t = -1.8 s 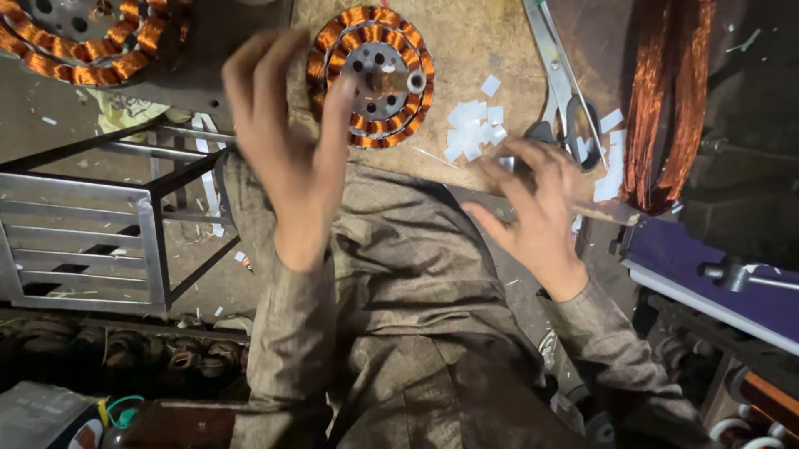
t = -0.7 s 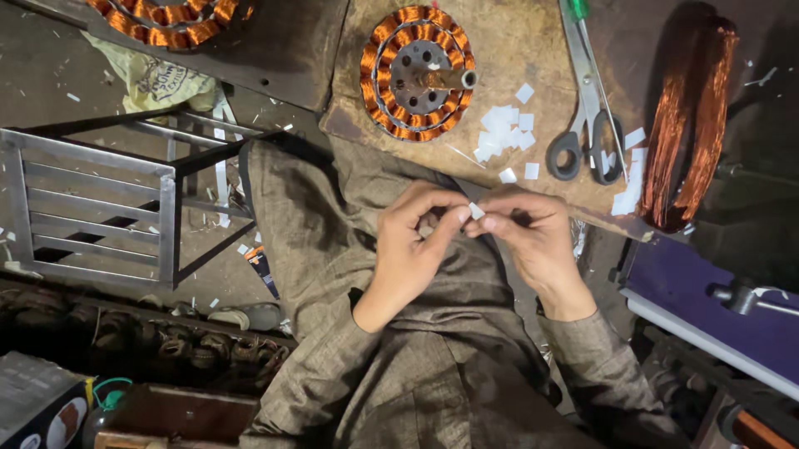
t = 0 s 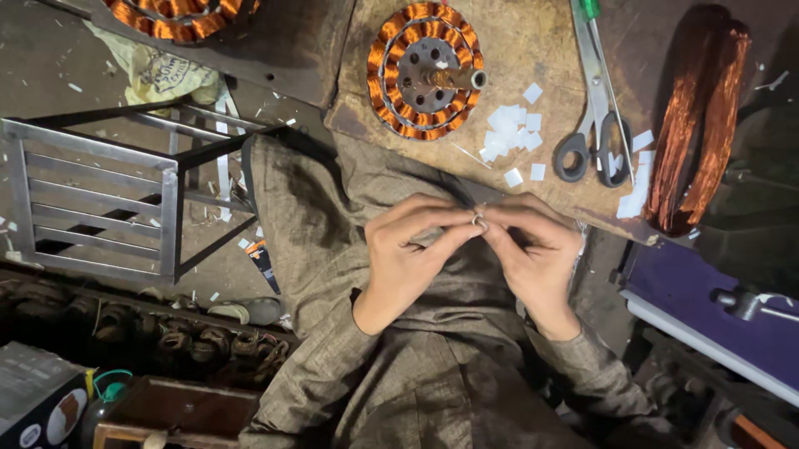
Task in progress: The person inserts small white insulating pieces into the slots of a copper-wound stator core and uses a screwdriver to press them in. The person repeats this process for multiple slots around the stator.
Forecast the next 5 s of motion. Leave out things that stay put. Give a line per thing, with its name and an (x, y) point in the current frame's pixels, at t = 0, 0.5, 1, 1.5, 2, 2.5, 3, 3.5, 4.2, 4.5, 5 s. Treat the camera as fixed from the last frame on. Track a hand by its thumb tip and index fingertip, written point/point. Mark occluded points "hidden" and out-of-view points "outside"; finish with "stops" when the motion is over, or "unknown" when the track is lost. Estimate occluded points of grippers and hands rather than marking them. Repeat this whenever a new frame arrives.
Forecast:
copper-wound stator with shaft: (426, 70) (426, 70) (446, 145) (440, 149) (437, 152) (440, 154) (444, 145) (440, 176) (462, 145) (454, 145) (461, 140)
long green-handled screwdriver: (605, 72) (605, 72) (605, 72) (605, 72) (605, 72) (605, 72) (605, 72) (605, 72) (751, 118) (757, 155) (769, 139)
small white insulating piece: (478, 221) (489, 186) (502, 143) (479, 174) (472, 169) (476, 166) (477, 151) hidden hidden hidden hidden
left hand: (472, 225)/(464, 211) (419, 67)/(362, 25) (440, 163)/(427, 115) (446, 177)/(430, 120) (453, 175)/(437, 139) (458, 176)/(442, 136) (467, 168)/(447, 131) (469, 221)/(435, 168) (477, 165)/(466, 123) (470, 165)/(463, 119) (469, 161)/(461, 114)
right hand: (484, 221)/(487, 211) (550, 153)/(557, 152) (513, 142)/(521, 144) (484, 177)/(494, 176) (481, 178)/(490, 170) (490, 172)/(489, 164) (479, 158)/(502, 147) (469, 208)/(493, 169) (691, 111)/(678, 110) (661, 151)/(668, 117) (641, 138)/(652, 108)

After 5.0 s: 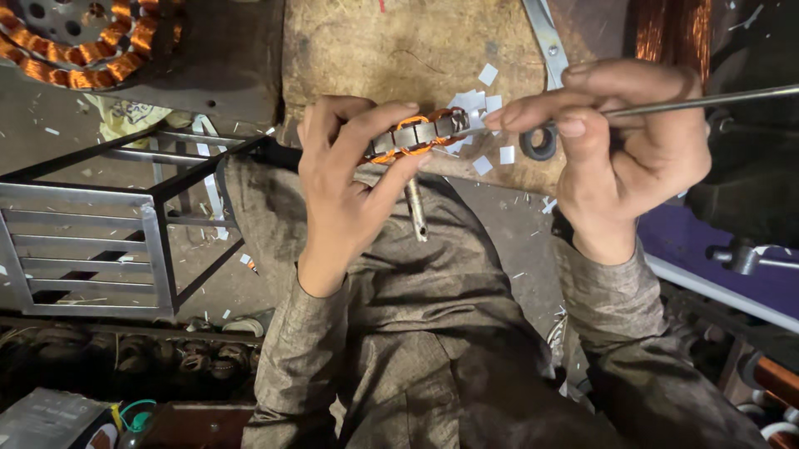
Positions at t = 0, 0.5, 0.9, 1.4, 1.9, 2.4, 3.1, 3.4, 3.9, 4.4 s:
copper-wound stator with shaft: (411, 137) (413, 132) (405, 106) (407, 119) (375, 87) (368, 72) stops
long green-handled screwdriver: (699, 102) (429, 231) (684, 47) (611, 34) (675, 64) (568, 40) stops
small white insulating piece: (482, 165) (482, 165) (482, 165) (482, 165) (482, 165) (482, 165) (438, 199) (447, 212) (451, 219) (456, 214)
left hand: (424, 157)/(404, 112) (433, 151)/(411, 111) (423, 124)/(390, 86) (432, 132)/(406, 90) (378, 83)/(342, 44) (339, 92)/(314, 71) (433, 208)/(427, 197) (436, 215)/(434, 206) (448, 230)/(441, 216) (449, 218)/(437, 204)
right hand: (576, 116)/(589, 80) (423, 180)/(455, 153) (577, 74)/(553, 88) (558, 63)/(526, 85) (677, 32)/(652, 42) (486, 183)/(504, 164) (454, 204)/(457, 187) (460, 211)/(457, 199) (461, 215)/(462, 208) (463, 209)/(463, 201)

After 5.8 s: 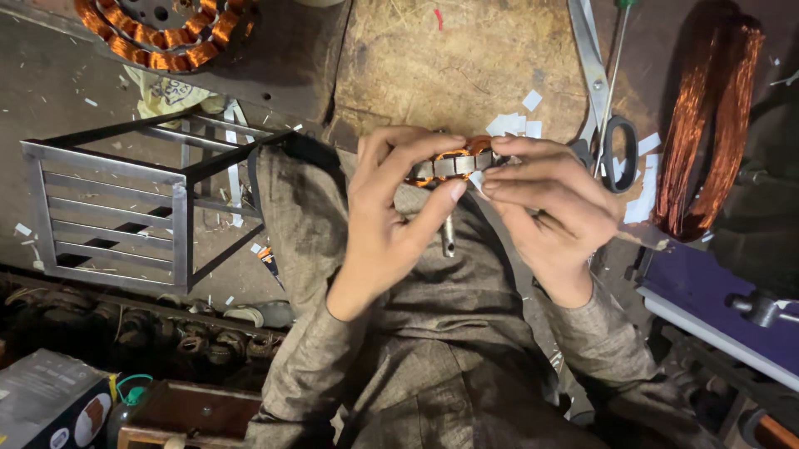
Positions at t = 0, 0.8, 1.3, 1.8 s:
copper-wound stator with shaft: (447, 166) (457, 184) (451, 178) (449, 167)
long green-handled screwdriver: (614, 69) (614, 69) (614, 69) (695, 44)
left hand: (461, 188)/(452, 142) (475, 227)/(457, 165) (449, 200)/(422, 153) (465, 183)/(445, 137)
right hand: (482, 183)/(492, 181) (467, 203)/(497, 160) (542, 145)/(557, 126) (670, 95)/(699, 69)

